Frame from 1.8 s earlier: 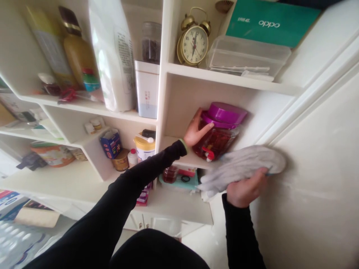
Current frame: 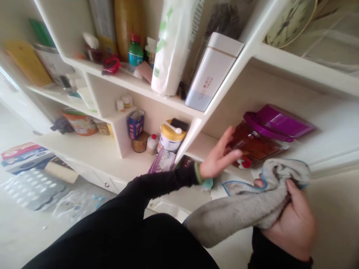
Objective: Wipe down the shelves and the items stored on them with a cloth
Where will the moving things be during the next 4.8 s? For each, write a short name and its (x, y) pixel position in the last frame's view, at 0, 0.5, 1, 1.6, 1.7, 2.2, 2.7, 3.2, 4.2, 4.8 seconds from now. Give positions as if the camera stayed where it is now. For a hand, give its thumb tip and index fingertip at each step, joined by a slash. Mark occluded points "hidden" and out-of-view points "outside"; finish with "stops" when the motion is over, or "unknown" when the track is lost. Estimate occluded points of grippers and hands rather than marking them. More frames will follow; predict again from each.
grey cloth with blue trim: (258, 200) (217, 163) (198, 162) (207, 157) (201, 154) (190, 207) (215, 154) (179, 182) (190, 189) (190, 189)
purple carton with white label: (164, 160) (164, 160) (164, 160) (168, 162) (169, 162) (173, 162) (173, 162) (174, 163) (169, 166) (223, 160)
left hand: (248, 157)/(236, 129) (217, 190)/(223, 161) (163, 163)/(155, 152) (165, 163)/(158, 156) (165, 163)/(159, 156) (166, 163)/(160, 157) (166, 163)/(160, 158) (166, 164)/(161, 159) (161, 170)/(155, 159) (213, 164)/(203, 147)
right hand: (267, 171)/(274, 148) (215, 168)/(223, 151) (192, 139)/(190, 129) (209, 150)/(203, 141) (203, 147)/(197, 140) (194, 192)/(186, 190) (217, 165)/(207, 158) (183, 189)/(178, 192) (170, 182)/(171, 169) (216, 178)/(228, 161)

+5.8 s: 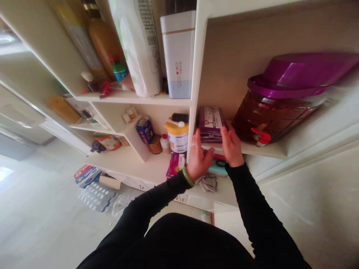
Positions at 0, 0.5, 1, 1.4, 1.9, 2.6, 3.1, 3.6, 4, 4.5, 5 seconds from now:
purple carton with white label: (211, 135) (209, 135) (207, 135) (205, 136) (206, 134) (201, 119) stops
left hand: (212, 148)/(199, 128) (188, 168)/(182, 153) (176, 172)/(168, 165) (174, 170)/(171, 166) (177, 170)/(171, 166) (176, 171)/(169, 165) (174, 170)/(169, 166) (175, 169)/(167, 163) (174, 168)/(168, 163) (167, 167)/(172, 163) (163, 171)/(171, 167)
right hand: (224, 125)/(219, 120) (208, 139)/(225, 115) (210, 136)/(223, 118) (209, 134)/(215, 125) (212, 123)/(214, 119) (197, 124)/(203, 108) (216, 117)/(224, 98) (209, 124)/(216, 108) (206, 127)/(217, 110) unknown

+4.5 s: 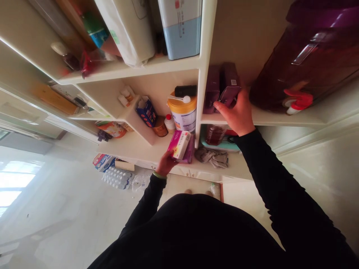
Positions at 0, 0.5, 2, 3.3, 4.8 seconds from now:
purple carton with white label: hidden hidden (228, 82) (230, 79) (214, 158)
purple carton with white label: (211, 90) (211, 90) (212, 88) (215, 90) (207, 177)
stack of magenta and red medicine boxes: (181, 146) (188, 150) (175, 148) (180, 148) (182, 148)
left hand: (175, 149)/(179, 145) (171, 155)/(178, 149) (167, 152)/(166, 153) (179, 152)/(179, 150) (171, 149)/(171, 144)

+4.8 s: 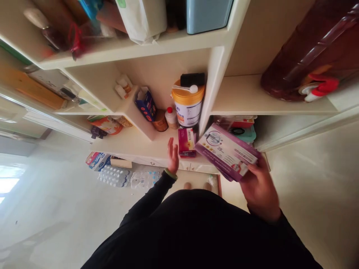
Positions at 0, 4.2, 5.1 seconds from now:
purple carton with white label: (227, 149) outside outside
purple carton with white label: (223, 170) (276, 46) (249, 42)
left hand: (176, 144)/(174, 138) outside/(291, 8) (233, 118)/(232, 95)
right hand: (244, 161)/(248, 150) (302, 46)/outside (257, 57)/(271, 22)

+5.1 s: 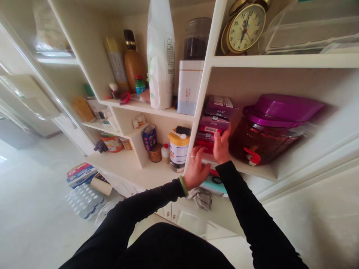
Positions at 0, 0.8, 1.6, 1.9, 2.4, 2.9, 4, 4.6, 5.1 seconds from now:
purple carton with white label: (220, 108) (222, 107) (229, 107) (232, 108) (253, 140) (244, 158) (227, 146) (225, 138) hidden
purple carton with white label: (214, 123) (215, 124) (217, 118) (218, 118) (230, 141) (224, 155) (205, 156) (198, 138) (226, 125)
left hand: (206, 164)/(205, 148) (206, 165)/(209, 148) (213, 151)/(219, 134) (213, 145)/(220, 130) (210, 143)/(216, 130) (225, 169)/(219, 130) (205, 172)/(201, 149) (196, 158)/(186, 130) (235, 143)/(230, 115)
right hand: (215, 131)/(226, 118) (210, 128)/(233, 99) (218, 126)/(240, 106) (217, 128)/(247, 110) (222, 162)/(263, 160) (217, 174)/(246, 178) (223, 160)/(229, 154) (223, 152)/(228, 144) (220, 151)/(243, 130)

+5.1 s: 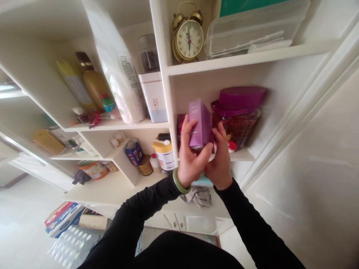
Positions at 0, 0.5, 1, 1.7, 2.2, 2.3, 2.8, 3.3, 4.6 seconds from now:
grey cloth with blue trim: (197, 197) (197, 197) (197, 197) (197, 197) (197, 197) (197, 197) (197, 197) (197, 197) (174, 188)
purple carton with white label: (200, 124) (213, 123) (205, 119) (211, 114) (196, 119) (191, 121) stops
stack of magenta and red medicine boxes: (181, 127) (189, 131) (184, 126) (187, 126) (185, 130) (185, 131) (188, 134) (191, 137) (191, 137)
left hand: (209, 140)/(196, 117) (192, 132)/(196, 116) (195, 134)/(201, 118) (194, 134)/(197, 122) (195, 140)/(196, 127) (197, 147)/(196, 131) (193, 146)/(195, 129) (183, 197)/(188, 197) (193, 183)/(186, 171)
right hand: (199, 150)/(213, 127) (202, 136)/(212, 128) (194, 130)/(207, 125) (206, 128)/(220, 113) (202, 128)/(200, 112) (197, 128)/(194, 111) (193, 131)/(199, 112) (207, 199)/(207, 195) unknown

